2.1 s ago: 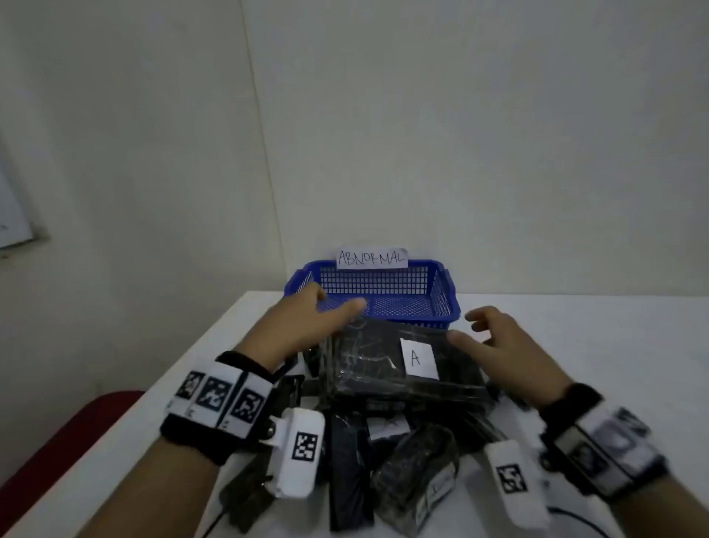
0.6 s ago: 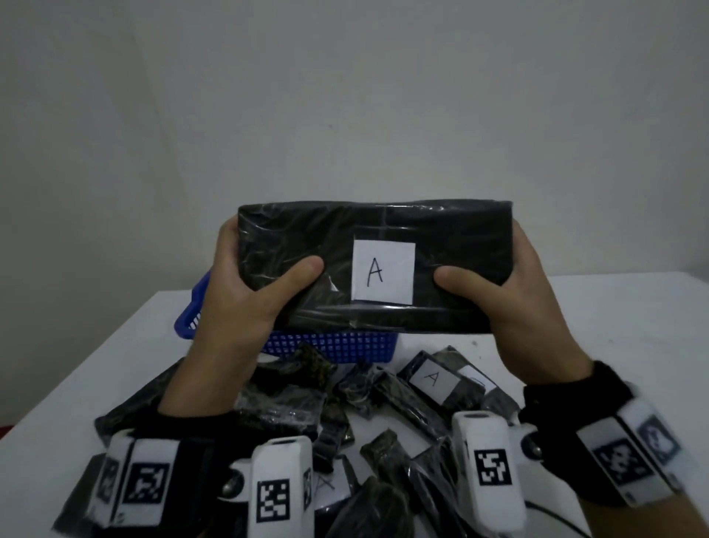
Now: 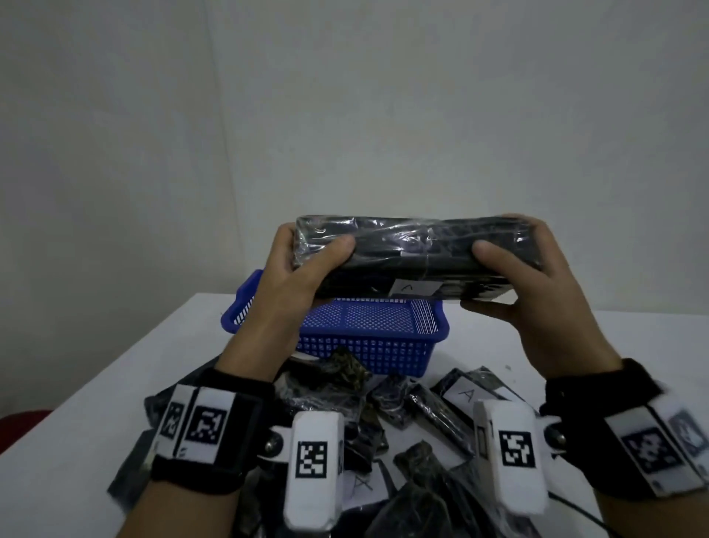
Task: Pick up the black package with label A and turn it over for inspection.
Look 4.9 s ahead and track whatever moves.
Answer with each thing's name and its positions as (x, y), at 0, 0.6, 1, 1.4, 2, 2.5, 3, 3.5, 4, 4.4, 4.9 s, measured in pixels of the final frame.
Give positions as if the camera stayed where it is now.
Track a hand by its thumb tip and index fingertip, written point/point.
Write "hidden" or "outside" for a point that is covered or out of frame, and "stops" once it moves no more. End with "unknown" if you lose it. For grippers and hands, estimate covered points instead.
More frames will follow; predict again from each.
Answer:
large black wrapped package labeled A: (417, 256) (410, 254) (412, 261) (406, 248) (395, 257) (413, 242) (403, 235) (431, 261) (419, 262) (450, 235) (409, 262)
left hand: (347, 242)/(333, 231) (318, 213)/(344, 230) (336, 244)/(334, 241) (331, 244)/(329, 224) (334, 243)/(308, 221) (320, 236)/(321, 216) (324, 235)/(329, 225) (412, 259)/(402, 224) (381, 234)/(426, 252) (419, 319)/(415, 248) (374, 225)/(418, 234)
right hand: (482, 242)/(489, 223) (494, 239)/(503, 221) (481, 256)/(466, 252) (469, 259)/(478, 220) (471, 248)/(484, 238) (508, 222)/(527, 216) (497, 236)/(487, 215) (448, 241)/(484, 196) (416, 301)/(435, 211) (453, 257)/(475, 206) (420, 327)/(459, 201)

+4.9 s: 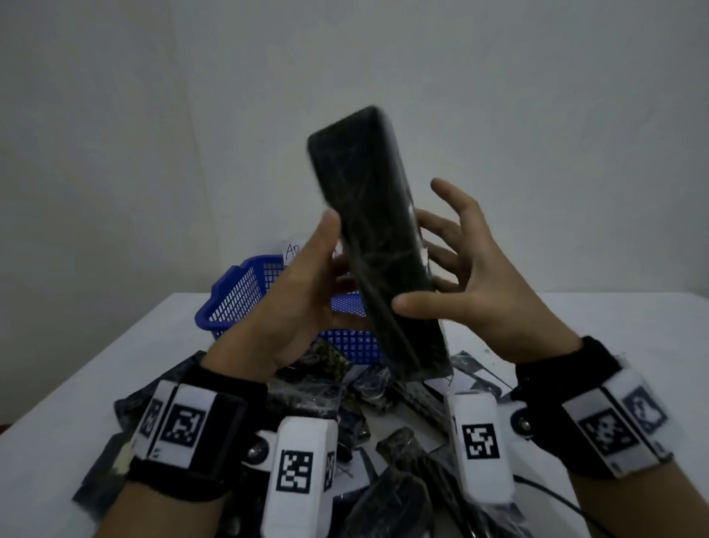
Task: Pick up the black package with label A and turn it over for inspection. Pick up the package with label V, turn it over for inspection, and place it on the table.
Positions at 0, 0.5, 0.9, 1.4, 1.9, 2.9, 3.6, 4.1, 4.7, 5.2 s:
large black wrapped package labeled A: (380, 244) (387, 246) (396, 253) (410, 227) (364, 262) (468, 240) (467, 279) (465, 284) (500, 292) (500, 292)
small flat dark package with A/V label: (479, 508) (479, 508) (479, 508) (479, 508) (479, 508) (479, 508) (479, 508) (479, 508) (479, 508) (534, 529)
left hand: (341, 206)/(389, 217) (381, 254)/(371, 208) (407, 276)/(379, 212) (359, 221)/(353, 199) (362, 237)/(292, 144) (427, 271)/(411, 199) (435, 304)/(413, 269) (435, 305)/(415, 269) (428, 279)/(423, 272) (416, 297)/(423, 318)
right hand: (394, 309)/(429, 183) (401, 299)/(417, 195) (435, 273)/(412, 227) (418, 264)/(418, 216) (400, 337)/(393, 222) (487, 309)/(483, 211) (488, 306)/(464, 261) (474, 306)/(458, 273) (441, 370)/(454, 365) (453, 476)/(451, 414)

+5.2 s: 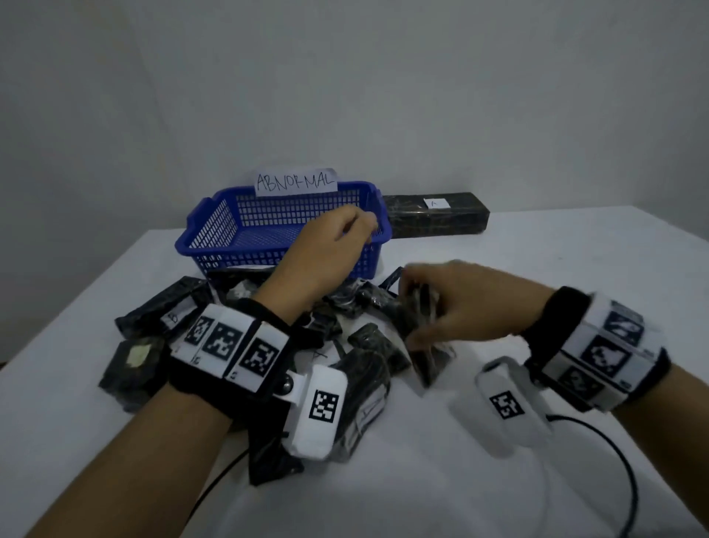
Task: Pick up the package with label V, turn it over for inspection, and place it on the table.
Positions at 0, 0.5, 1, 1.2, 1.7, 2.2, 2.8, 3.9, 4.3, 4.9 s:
small flat dark package with A/V label: (428, 338) (352, 195) (347, 173) (362, 176) (367, 166) (339, 164) (336, 164) (337, 176) (346, 159) (339, 166)
left hand: (371, 209)/(379, 229) (323, 206)/(311, 177) (309, 169)/(306, 151) (329, 175)/(323, 157) (330, 160)/(327, 162) (306, 170)/(298, 128) (301, 141)/(310, 160) (313, 171)/(304, 154) (314, 162)/(318, 133) (317, 161)/(335, 183)
right hand: (401, 345)/(402, 304) (362, 208)/(373, 149) (352, 159)/(347, 154) (363, 162)/(375, 167) (358, 157)/(364, 161) (353, 167)/(358, 135) (345, 166)/(350, 142) (354, 176)/(357, 151) (355, 171)/(373, 117) (324, 221)/(348, 107)

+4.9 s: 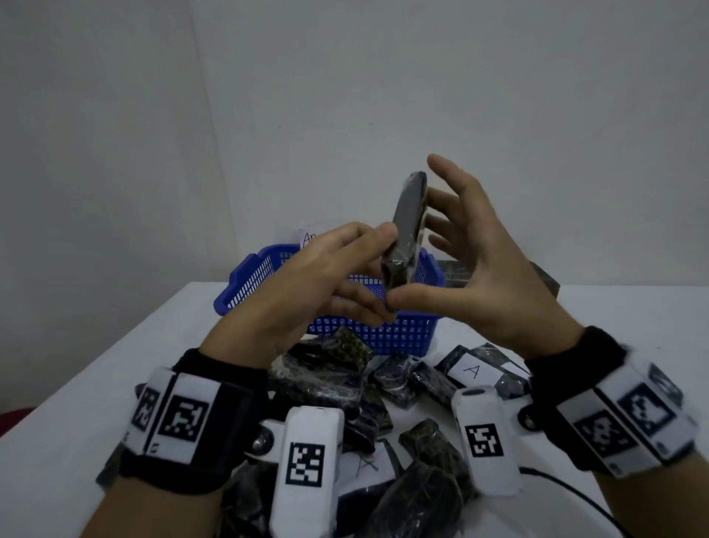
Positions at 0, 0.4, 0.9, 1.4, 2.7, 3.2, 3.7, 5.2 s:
small flat dark package with A/V label: (405, 231) (426, 243) (407, 236) (399, 253) (404, 244) (405, 246) (391, 241) (396, 252)
left hand: (391, 226)/(403, 251) (415, 270)/(410, 241) (398, 237)/(403, 211) (413, 275)/(385, 214) (380, 241)/(389, 214) (358, 231)/(362, 201) (354, 236)/(356, 210) (357, 209)/(356, 226)
right hand: (392, 296)/(426, 169) (429, 226)/(417, 207) (404, 278)/(406, 201) (448, 238)/(424, 183) (418, 283)/(401, 208) (396, 287)/(407, 230) (409, 253)/(414, 212) (422, 234)/(374, 278)

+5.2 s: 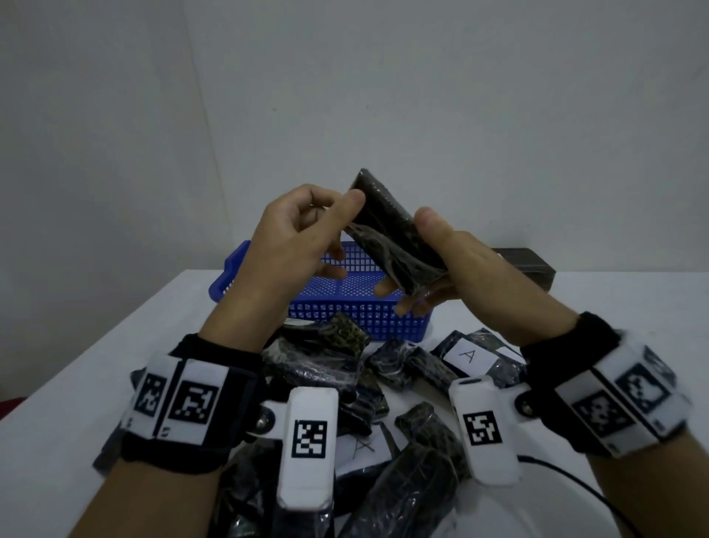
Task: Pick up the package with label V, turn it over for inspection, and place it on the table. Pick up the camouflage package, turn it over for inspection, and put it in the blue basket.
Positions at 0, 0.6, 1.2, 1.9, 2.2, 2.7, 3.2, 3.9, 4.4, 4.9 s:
small flat dark package with A/V label: (393, 235) (415, 235) (472, 273) (463, 306) stops
crumpled camouflage package: (341, 334) (341, 334) (341, 334) (341, 334) (341, 334) (341, 334) (341, 334) (345, 325) (369, 246) (404, 237)
left hand: (354, 191)/(353, 209) (371, 214)/(363, 238) (465, 258)/(459, 261) (462, 270)/(462, 272) (461, 257)/(457, 263) (346, 272)/(336, 283) (300, 329)/(282, 330) (327, 277)/(323, 279) (359, 240)/(348, 227) (382, 234)/(382, 206)
right hand: (421, 215)/(371, 262) (413, 248)/(415, 243) (480, 275)/(480, 272) (465, 329)/(451, 289) (450, 313)/(451, 275) (367, 380)/(359, 339) (344, 337)/(345, 321) (359, 328)/(341, 311) (391, 207)/(376, 216) (394, 238)/(393, 209)

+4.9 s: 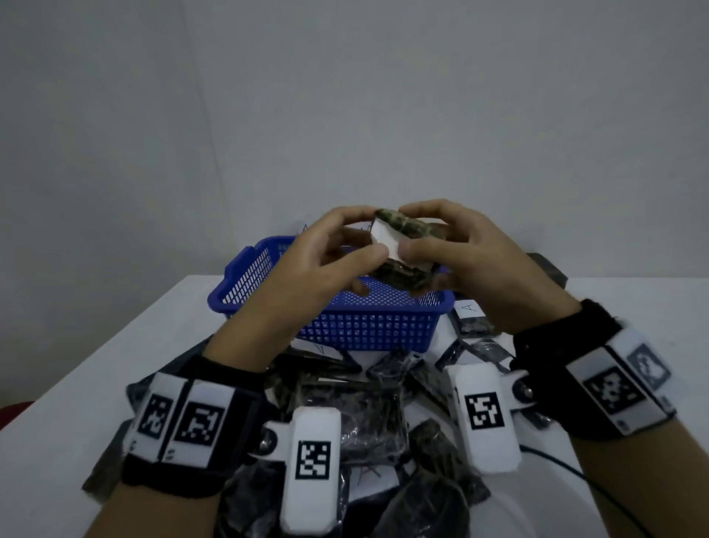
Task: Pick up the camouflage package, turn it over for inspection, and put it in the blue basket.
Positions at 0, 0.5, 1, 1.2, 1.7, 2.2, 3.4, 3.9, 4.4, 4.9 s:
crumpled camouflage package: (408, 249) (411, 230) (413, 240) (402, 233) (424, 233) (404, 252) (404, 236) (395, 235) (391, 236) (404, 242)
left hand: (384, 246)/(384, 216) (398, 248)/(383, 205) (382, 249)/(388, 221) (384, 229)/(384, 221) (388, 248)/(380, 201) (384, 265)/(381, 218) (382, 260)/(380, 197) (381, 259)/(373, 180) (360, 211)/(372, 227) (391, 266)/(382, 249)
right hand: (397, 249)/(396, 218) (420, 225)/(419, 202) (419, 232)/(423, 244) (402, 232)/(402, 230) (423, 232)/(408, 217) (409, 222)/(386, 235) (407, 238)/(410, 211) (399, 241)/(400, 222) (384, 254)/(396, 216) (413, 237)/(415, 218)

